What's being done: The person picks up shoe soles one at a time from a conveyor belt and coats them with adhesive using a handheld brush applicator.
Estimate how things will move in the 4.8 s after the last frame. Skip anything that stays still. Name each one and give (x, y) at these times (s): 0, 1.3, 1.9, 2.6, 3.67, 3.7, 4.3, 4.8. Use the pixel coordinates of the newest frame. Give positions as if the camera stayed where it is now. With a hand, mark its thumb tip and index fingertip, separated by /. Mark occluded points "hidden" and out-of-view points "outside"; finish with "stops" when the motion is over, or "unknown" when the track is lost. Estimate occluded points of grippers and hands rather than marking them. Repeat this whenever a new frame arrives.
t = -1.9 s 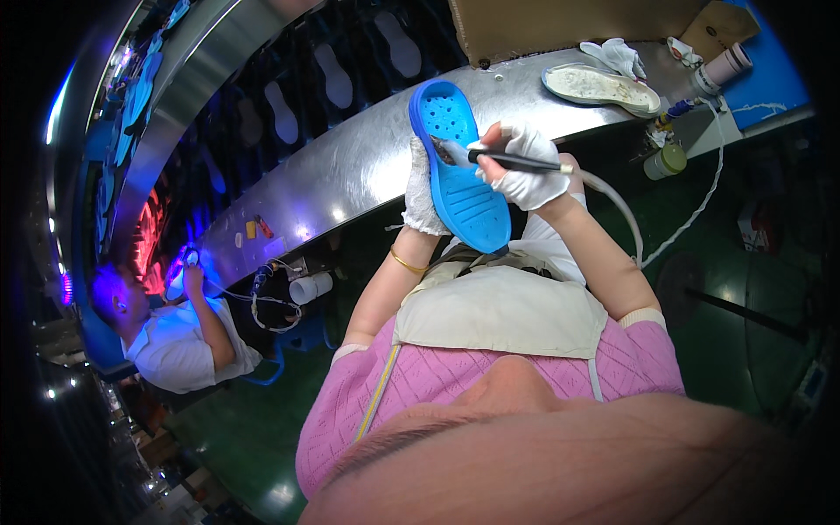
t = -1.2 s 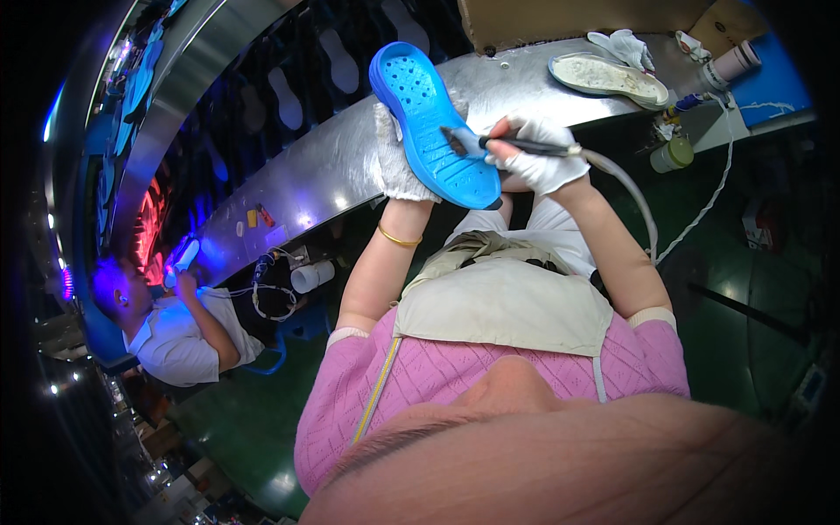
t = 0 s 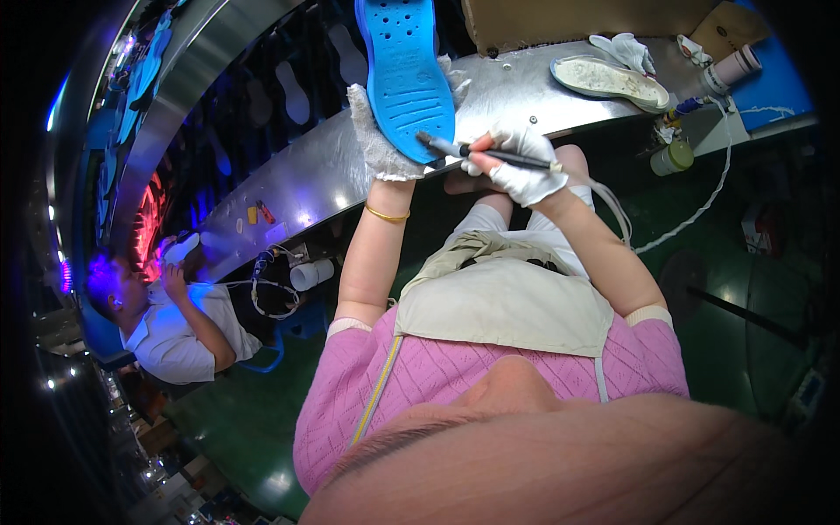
black adhesive brush with hose: (488, 155) (506, 139) (547, 84) (532, 153) (514, 152) (515, 152) (535, 101) (515, 97)
blue shoe sole: (404, 68) (473, 112) (476, 112) (453, 101) (408, 77) (400, 75) outside outside
left hand: (345, 92)/(409, 54) (443, 74)/(467, 93) (429, 86)/(491, 99) (409, 91)/(459, 88) (349, 89)/(414, 69) (340, 86)/(405, 64) outside (170, 56)/(158, 54)
right hand: (472, 164)/(470, 155) (488, 162)/(480, 152) (529, 86)/(527, 80) (515, 156)/(508, 147) (506, 146)/(491, 143) (510, 149)/(497, 144) (522, 112)/(528, 105) (506, 108)/(511, 95)

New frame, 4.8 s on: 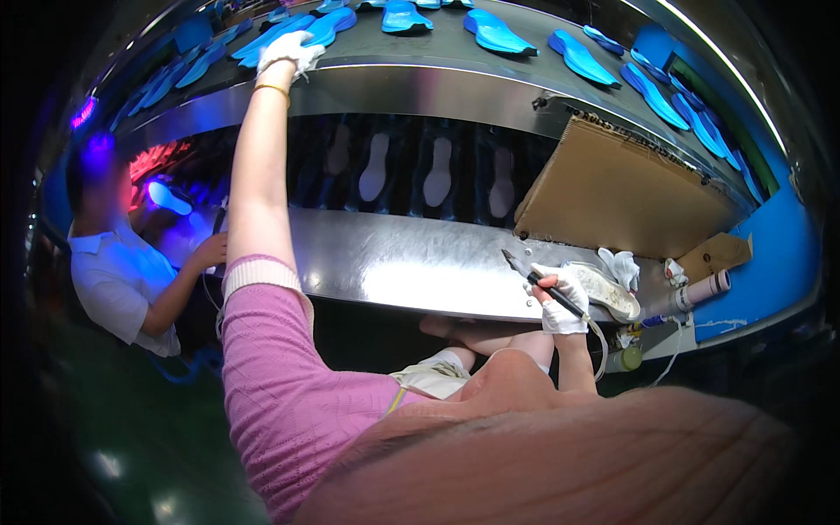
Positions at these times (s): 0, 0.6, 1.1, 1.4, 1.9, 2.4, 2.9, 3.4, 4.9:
black adhesive brush with hose: (543, 285) (594, 306) (630, 360) (626, 353) (609, 335) (587, 292) (594, 243) (563, 216) (551, 205)
blue shoe sole: (273, 41) (273, 41) (273, 41) (273, 41) (273, 41) (273, 41) (273, 41) (296, 19) (455, 196)
left hand: (320, 48)/(312, 34) (391, 81)/(381, 47) (385, 92)/(384, 45) (384, 94)/(384, 46) (397, 86)/(395, 69) (362, 78)/(360, 45) (285, 71)/(283, 36) (298, 64)/(293, 46) (389, 144)/(457, 160)
right hand: (533, 290)/(542, 282) (574, 297)/(583, 285) (624, 352)/(631, 342) (620, 347)/(626, 338) (605, 334)/(612, 326) (582, 293)/(588, 285) (586, 246)/(594, 236) (556, 219)/(563, 211) (538, 204)/(548, 193)

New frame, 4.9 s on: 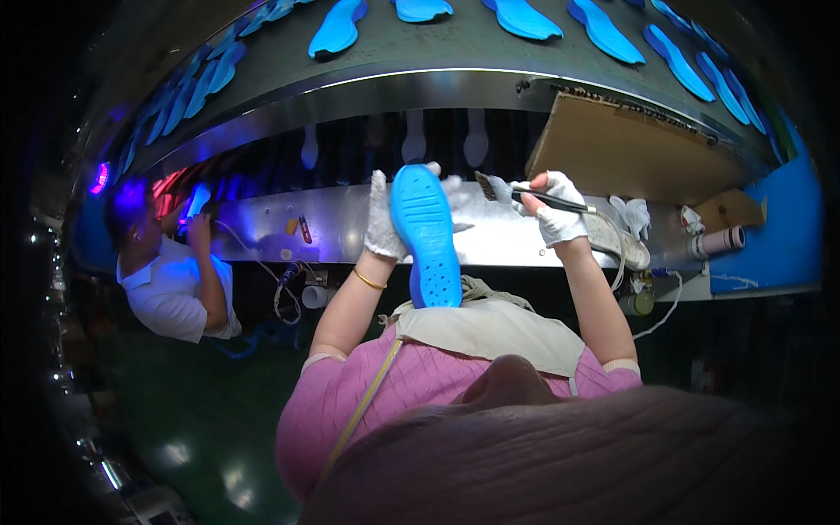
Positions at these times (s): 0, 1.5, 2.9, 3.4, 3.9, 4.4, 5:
black adhesive brush with hose: (534, 196) (508, 253) (505, 242) (505, 225) (531, 222) (540, 200) (507, 236)
blue shoe sole: (428, 236) (471, 224) (492, 175) (482, 187) (470, 172) (477, 213) (469, 201)
left hand: (376, 166)/(441, 164) (434, 201)/(476, 204) (458, 160)/(497, 160) (490, 152)/(495, 164) (454, 140)/(478, 151) (448, 193)/(482, 194) (429, 171)/(477, 166)
right hand: (521, 196)/(532, 184) (497, 252)/(499, 244) (490, 258)/(494, 245) (492, 242)/(497, 233) (516, 235)/(521, 224) (523, 195)/(533, 183) (484, 234)/(493, 218)

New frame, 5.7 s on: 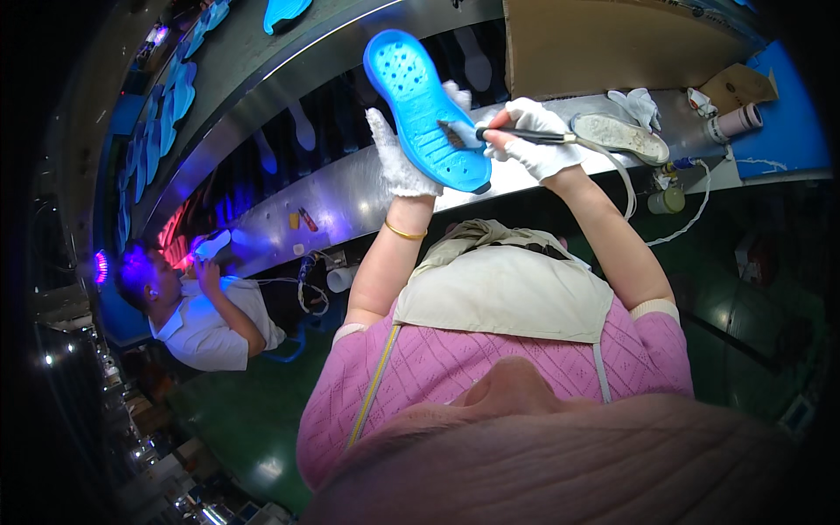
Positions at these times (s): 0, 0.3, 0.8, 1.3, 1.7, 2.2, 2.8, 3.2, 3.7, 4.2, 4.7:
black adhesive brush with hose: (508, 134) (492, 167) (496, 143) (493, 181) (486, 167) (493, 152) (514, 127) (532, 112) (547, 111) (587, 104) (614, 117)
blue shoe sole: (424, 113) (435, 89) (406, 83) (401, 76) (453, 81) (485, 104) (490, 111) (474, 104) (462, 100) outside outside
left hand: (367, 114)/(434, 79) (380, 111)/(443, 78) (355, 109)/(420, 66) (349, 89)/(420, 58) (398, 72)/(461, 73) (450, 76)/(474, 95) (453, 79)/(489, 101) (434, 89)/(480, 94) (427, 103)/(450, 75) (320, 8)/outside outside
right hand: (485, 139)/(491, 132) (475, 172)/(480, 161) (471, 158)/(475, 151) (474, 177)/(478, 172) (474, 179)/(474, 167) (490, 169)/(488, 157) (512, 140)/(512, 128) (523, 122)/(526, 111) (535, 116)/(534, 108) (583, 106)/(591, 95) (606, 114)/(613, 106)

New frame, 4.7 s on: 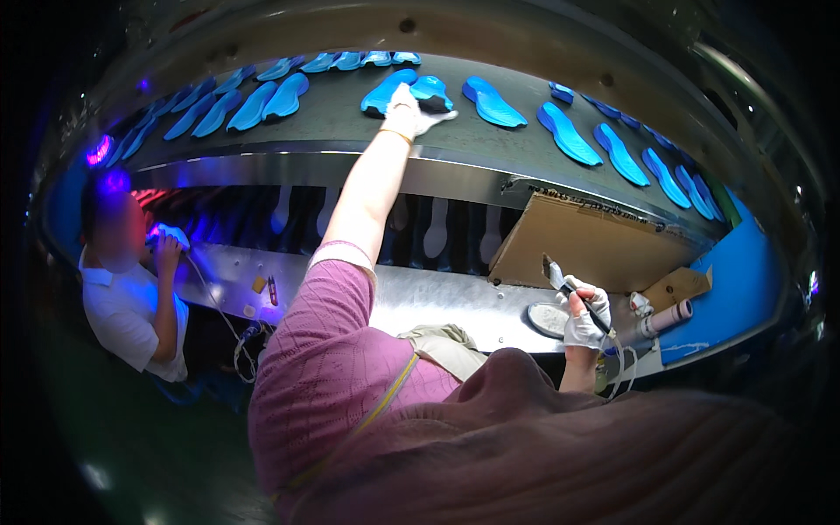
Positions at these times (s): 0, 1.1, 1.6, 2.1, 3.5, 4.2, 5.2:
black adhesive brush with hose: (577, 299) (563, 302) (642, 305) (580, 288) (515, 279) (479, 300) (498, 307)
blue shoe sole: (429, 93) (464, 110) stops
blue shoe sole: (386, 92) (386, 92) (386, 92) (386, 92) (442, 302) (445, 300) (458, 248)
left hand: (434, 97)/(427, 89) (367, 120)/(363, 103) (300, 138)/(268, 96) (364, 144)/(351, 103) (411, 235)/(456, 246) (411, 235)/(462, 251) (417, 234)/(486, 245)
right hand: (572, 296)/(579, 291) (557, 300)/(562, 294) (648, 305)/(639, 298) (591, 282)/(590, 258) (503, 280)/(509, 275) (465, 298)/(475, 284) (487, 310)/(492, 302)

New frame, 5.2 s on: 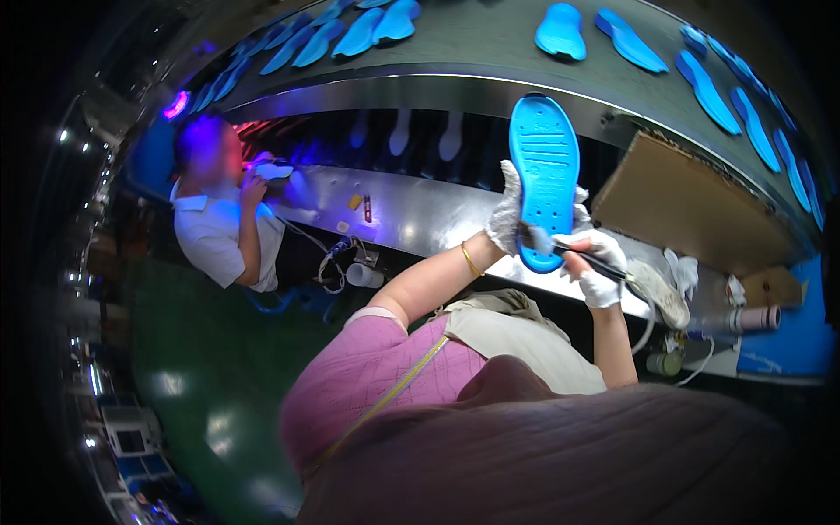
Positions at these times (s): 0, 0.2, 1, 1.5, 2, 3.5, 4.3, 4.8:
black adhesive brush with hose: (577, 255) (573, 251) (573, 254) (577, 241) (597, 239) (565, 253) (571, 248) (574, 245)
blue shoe sole: (545, 181) (540, 158) (565, 176) (567, 198) (550, 169) (535, 199) (552, 161) (550, 156)
left hand: (499, 162)/(577, 182) (490, 152)/(573, 158) (527, 170)/(581, 162) (584, 174)/(576, 180) (540, 144)/(558, 161) (509, 156)/(553, 170) (504, 157)/(563, 160) (504, 143)/(565, 150)
right hand: (565, 255)/(571, 247) (566, 252)/(574, 241) (559, 261)/(567, 251) (564, 253)/(568, 248) (583, 246)/(589, 240) (549, 255)/(556, 248) (557, 247)/(562, 242) (557, 242)/(557, 239)

